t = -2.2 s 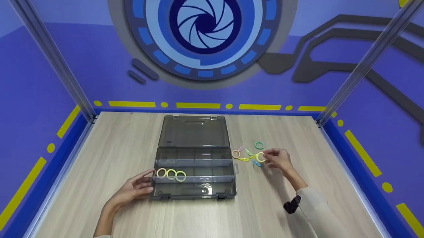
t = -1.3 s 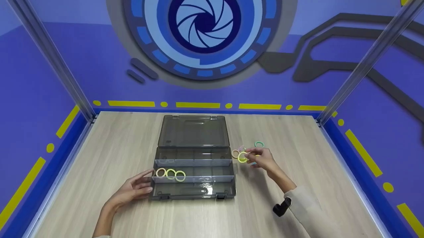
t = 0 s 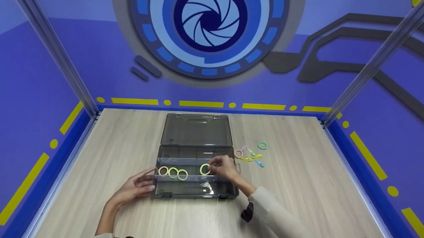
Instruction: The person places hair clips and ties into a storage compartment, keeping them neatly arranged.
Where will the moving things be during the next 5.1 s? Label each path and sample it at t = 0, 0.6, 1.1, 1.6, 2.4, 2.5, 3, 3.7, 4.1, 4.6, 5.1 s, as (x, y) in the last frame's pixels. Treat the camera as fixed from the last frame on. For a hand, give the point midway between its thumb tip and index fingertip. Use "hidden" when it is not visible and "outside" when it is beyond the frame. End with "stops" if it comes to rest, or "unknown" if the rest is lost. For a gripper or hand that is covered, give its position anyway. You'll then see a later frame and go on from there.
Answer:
yellow hair tie: (205, 169) (198, 173) stops
right hand: (212, 169) (205, 172) (204, 172) (196, 170) (187, 173) (188, 172) (205, 159) (251, 142) (263, 144) (271, 148) (268, 148)

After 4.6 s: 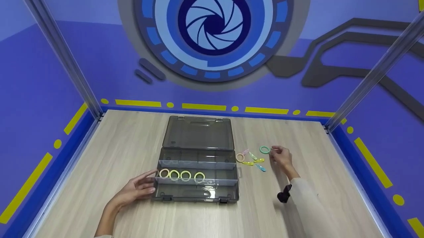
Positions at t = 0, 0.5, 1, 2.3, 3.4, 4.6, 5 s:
green hair tie: (264, 149) (264, 150) (265, 154) (267, 155) (247, 160) (217, 171) (214, 174)
right hand: (273, 152) (270, 152) (270, 155) (273, 154) (253, 159) (223, 170) (221, 173)

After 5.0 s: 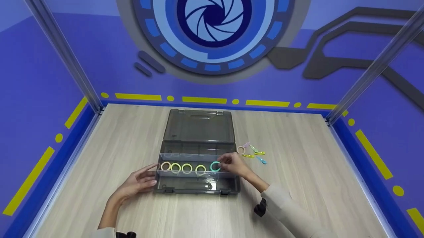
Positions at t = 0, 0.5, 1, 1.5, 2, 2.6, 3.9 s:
right hand: (222, 166) (221, 169) (220, 169) (218, 169) (226, 162) (247, 156) (245, 151)

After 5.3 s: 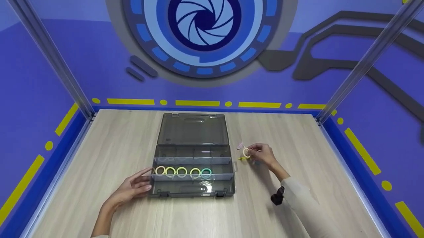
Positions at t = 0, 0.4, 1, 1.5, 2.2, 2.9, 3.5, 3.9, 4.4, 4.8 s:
peach hair tie: (247, 152) (243, 155) (236, 157) (227, 161) (217, 165) (217, 171) stops
right hand: (251, 153) (248, 155) (241, 158) (232, 161) (222, 166) (219, 169) (220, 169) (219, 167) (226, 162) (242, 159)

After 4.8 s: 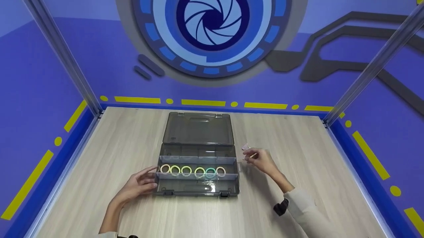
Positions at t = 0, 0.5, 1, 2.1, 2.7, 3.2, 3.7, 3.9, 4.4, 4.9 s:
yellow snap hair clip: (249, 158) (249, 158) (247, 159) (249, 158) (250, 150) (239, 148) (223, 146) (219, 145) (206, 143) (198, 146)
right hand: (247, 159) (250, 160) (249, 162) (251, 162) (252, 152) (242, 150) (225, 148) (221, 147) (209, 145) (200, 148)

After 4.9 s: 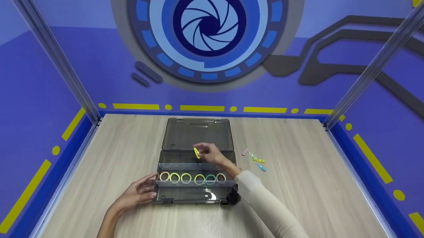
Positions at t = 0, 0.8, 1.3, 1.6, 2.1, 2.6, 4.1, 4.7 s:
yellow snap hair clip: (197, 153) (179, 158) (173, 162) stops
right hand: (199, 154) (183, 160) (178, 163) (176, 164) (178, 164) (187, 160) (257, 161) (262, 170)

